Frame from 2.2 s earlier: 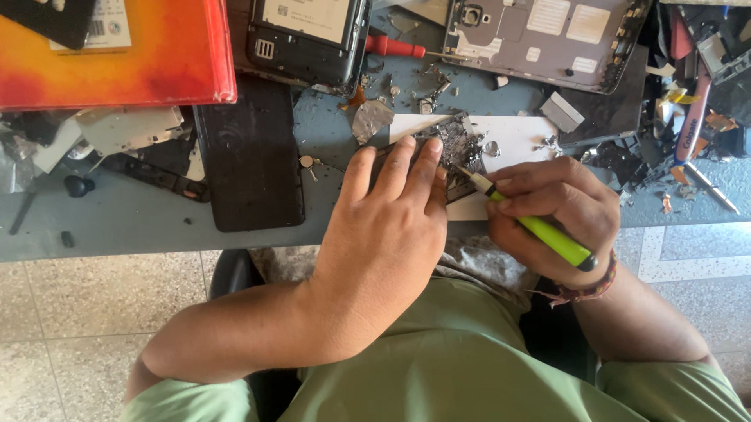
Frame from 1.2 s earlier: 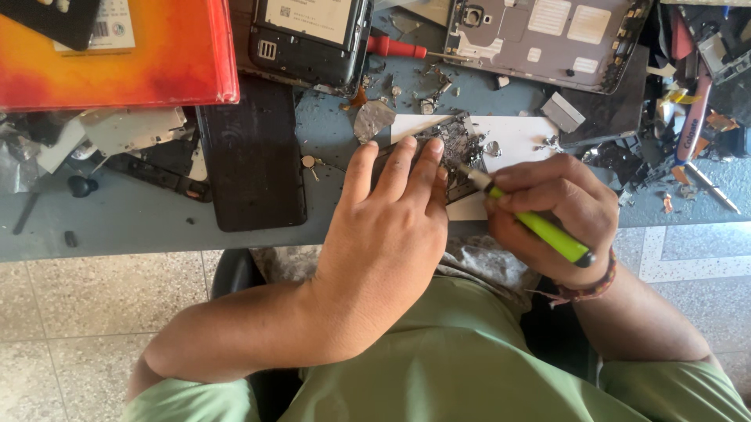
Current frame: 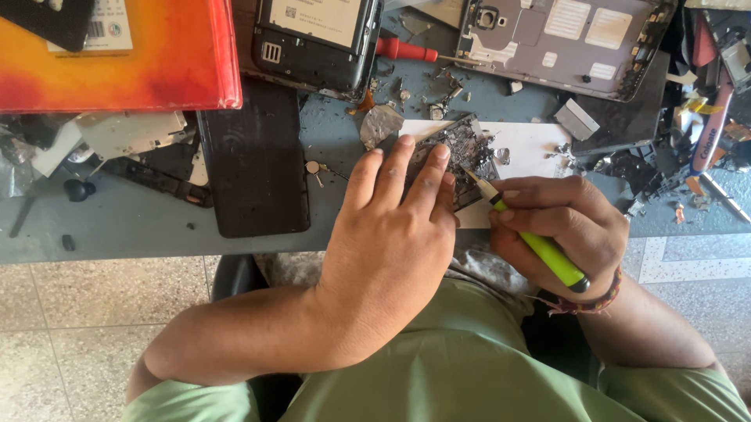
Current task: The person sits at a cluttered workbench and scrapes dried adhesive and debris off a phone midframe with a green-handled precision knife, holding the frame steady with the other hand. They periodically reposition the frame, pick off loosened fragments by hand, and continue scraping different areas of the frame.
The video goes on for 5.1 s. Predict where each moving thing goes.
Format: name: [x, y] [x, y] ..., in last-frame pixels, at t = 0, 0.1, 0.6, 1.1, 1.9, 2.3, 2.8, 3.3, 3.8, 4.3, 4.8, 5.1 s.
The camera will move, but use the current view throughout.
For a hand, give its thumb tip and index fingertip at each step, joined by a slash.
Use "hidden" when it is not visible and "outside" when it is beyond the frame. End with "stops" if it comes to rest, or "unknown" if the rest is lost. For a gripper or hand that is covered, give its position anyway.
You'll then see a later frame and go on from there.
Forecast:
green-handled precision knife: [534, 239] [534, 239] [536, 234] [533, 243] [534, 241] [538, 232] [536, 236] [543, 226] [544, 222] [584, 213] [683, 152] [637, 137]
white paper card: [516, 155] [516, 155] [516, 155] [516, 155] [516, 155] [516, 155] [516, 155] [516, 155] [516, 155] [516, 155] [516, 155] [511, 190]
left hand: [438, 220]/[434, 182] [438, 219]/[436, 180] [438, 220]/[437, 177] [438, 218]/[435, 181] [440, 217]/[437, 176] [438, 215]/[436, 174] [438, 217]/[435, 176] [438, 213]/[436, 173] [439, 214]/[437, 174] [437, 213]/[436, 174] [429, 213]/[436, 171] [420, 213]/[437, 174]
right hand: [494, 215]/[510, 217] [494, 211]/[510, 213] [500, 201]/[517, 207] [495, 216]/[509, 216] [491, 217]/[509, 212] [501, 195]/[517, 199] [496, 208]/[513, 208] [501, 192]/[522, 193] [502, 192]/[519, 189] [546, 179]/[564, 177] [638, 135]/[640, 164] [599, 132]/[639, 117]

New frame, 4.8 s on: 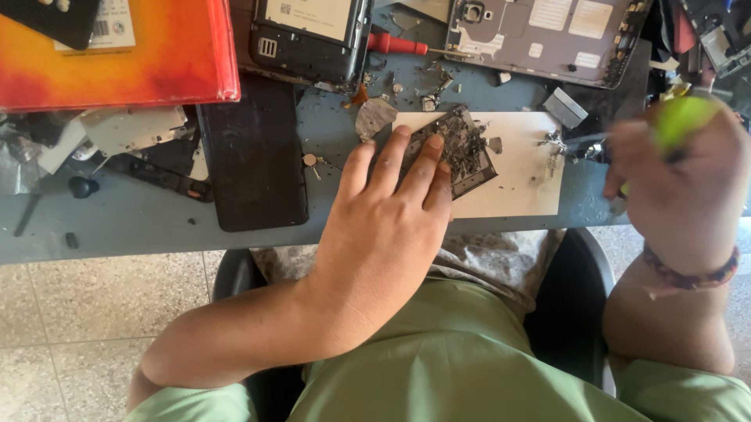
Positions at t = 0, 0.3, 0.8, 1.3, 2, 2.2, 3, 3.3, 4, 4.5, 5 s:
green-handled precision knife: [669, 131] [624, 119] [600, 116] [552, 101] stops
dark phone midframe: [448, 156] [448, 159] [442, 162] [439, 157] [447, 164] [446, 167] [447, 169] [441, 163] [439, 163] stops
single-edge razor blade: [564, 108] [564, 108] [564, 108] [564, 108] [564, 108] [569, 113] [544, 118] [483, 125] [478, 126] [480, 129] [465, 157]
white paper card: [507, 171] [506, 179] [502, 179] [499, 185] stops
left hand: [426, 207]/[432, 166] [417, 207]/[433, 169] [434, 228]/[435, 184] [434, 223]/[439, 173] [435, 221]/[443, 144] [431, 221]/[442, 149] [431, 220]/[441, 156] [429, 222]/[424, 181] [430, 220]/[424, 179] [429, 219]/[425, 180] [430, 219]/[414, 199]
right hand: [629, 125]/[632, 154] [591, 125]/[628, 108] [605, 140]/[613, 112] [542, 145]/[549, 125] [570, 130]/[575, 102] [579, 129]/[589, 100] [549, 128]/[553, 109] [491, 127]/[493, 106] [499, 130]/[494, 119] [498, 134]/[497, 118] [482, 169]/[480, 156]

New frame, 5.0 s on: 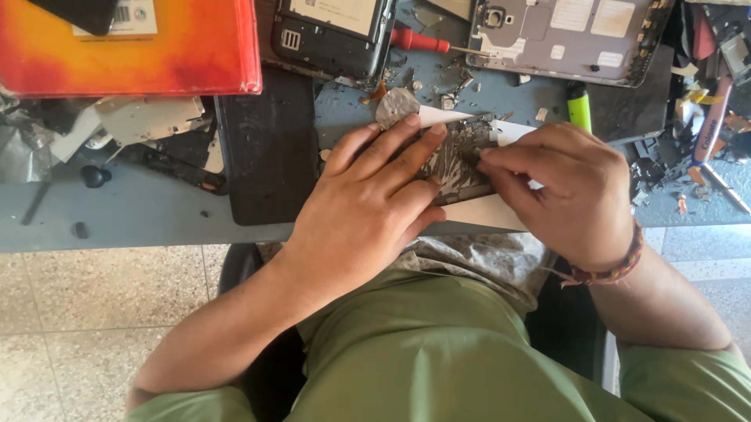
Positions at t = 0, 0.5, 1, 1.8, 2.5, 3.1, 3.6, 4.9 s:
dark phone midframe: [445, 164] [446, 164] [444, 163] [446, 166] [437, 182] [449, 161] stops
single-edge razor blade: [480, 157] [498, 139] [496, 126] [479, 142] [497, 133] [513, 125] [495, 127] [487, 137]
left hand: [439, 217]/[423, 197] [438, 218]/[419, 198] [440, 218]/[420, 197] [438, 219]/[428, 185] [435, 220]/[442, 117] [439, 218]/[433, 173] stops
right hand: [492, 168]/[491, 156] [512, 146]/[516, 137] [510, 130]/[518, 120] [487, 145]/[494, 134] [456, 155]/[458, 146] [519, 127]/[524, 110] [517, 133]/[505, 116] [519, 150]/[493, 143]

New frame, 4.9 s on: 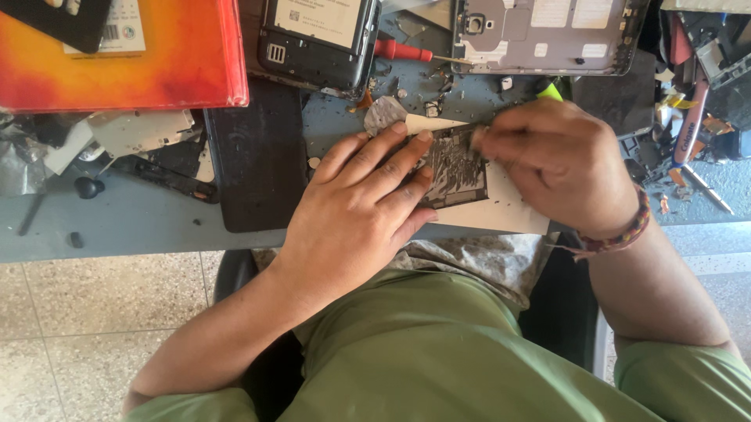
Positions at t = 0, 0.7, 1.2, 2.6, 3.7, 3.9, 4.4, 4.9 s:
single-edge razor blade: [474, 141] [470, 144] [474, 137] [474, 142] [466, 179] [468, 165] [462, 175] [468, 162]
right hand: [508, 152]/[481, 146] [493, 156]/[475, 144] [503, 151]/[481, 134] [492, 155]/[481, 142] [486, 188]/[470, 175] [489, 174]/[477, 156] [488, 183]/[466, 171] [492, 175]/[474, 160]

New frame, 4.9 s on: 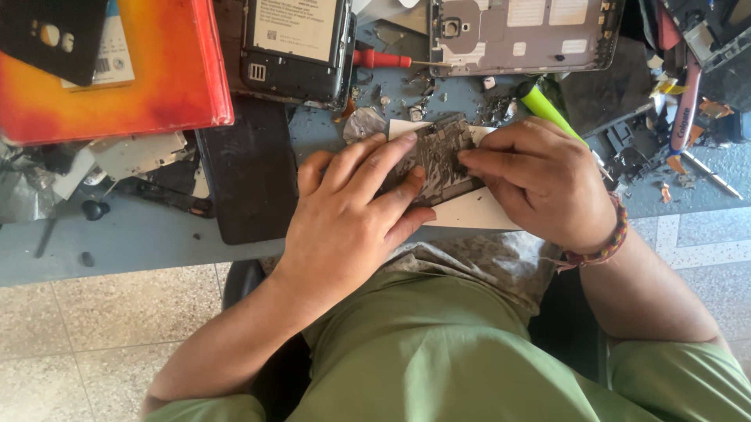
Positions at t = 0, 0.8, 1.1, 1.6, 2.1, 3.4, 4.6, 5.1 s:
single-edge razor blade: [464, 162] [480, 159] [471, 167] [490, 187] [460, 200] [446, 203] [431, 198] [445, 202]
left hand: [427, 219]/[414, 180] [430, 224]/[414, 181] [428, 224]/[410, 181] [440, 223]/[430, 186] [440, 219]/[433, 214] [439, 223]/[443, 207] [431, 207]/[425, 196] [439, 225]/[440, 205]
right hand: [489, 173]/[469, 159] [495, 162]/[497, 145] [487, 180]/[491, 161] [508, 188]/[499, 157] [482, 201]/[477, 179] [468, 207]/[464, 199] [499, 173]/[488, 161] [479, 194]/[464, 186]

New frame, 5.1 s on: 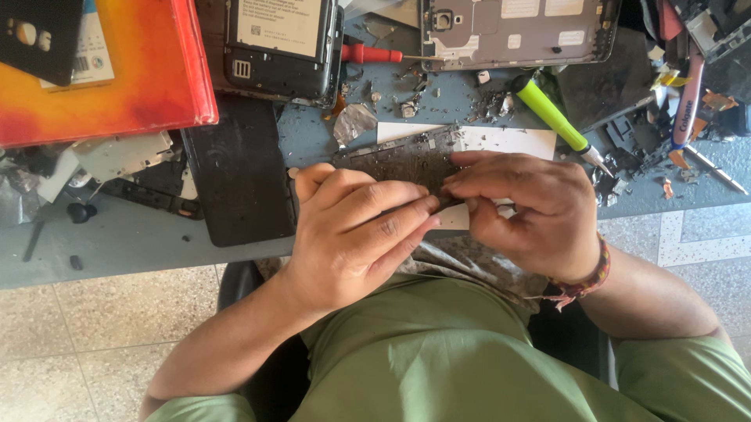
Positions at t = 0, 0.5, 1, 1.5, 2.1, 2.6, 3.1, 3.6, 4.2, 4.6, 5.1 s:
dark phone midframe: [407, 165] [407, 165] [407, 165] [418, 180] [422, 180] stops
single-edge razor blade: [441, 200] [443, 197] [442, 202] [468, 165] [469, 154] [462, 162] [456, 169] [458, 159] [453, 186] [455, 166] [453, 174]
white paper card: [490, 141] [490, 141] [490, 141] [477, 200] stops
left hand: [434, 223]/[435, 203] [430, 220]/[427, 200] [436, 239]/[444, 219] [407, 252]/[392, 221] [412, 259]/[392, 225] [411, 257]/[392, 222] [412, 251]/[393, 216] [421, 232]/[407, 194] [425, 227]/[409, 188] stops
right hand: [476, 192]/[460, 184] [487, 188]/[476, 158] [473, 240]/[454, 188] [481, 173]/[472, 155] [488, 168]/[478, 148] [479, 172]/[468, 159] [486, 173]/[462, 161] [480, 169]/[464, 154] [485, 189]/[458, 181] [480, 172]/[461, 160] [482, 178]/[458, 168]

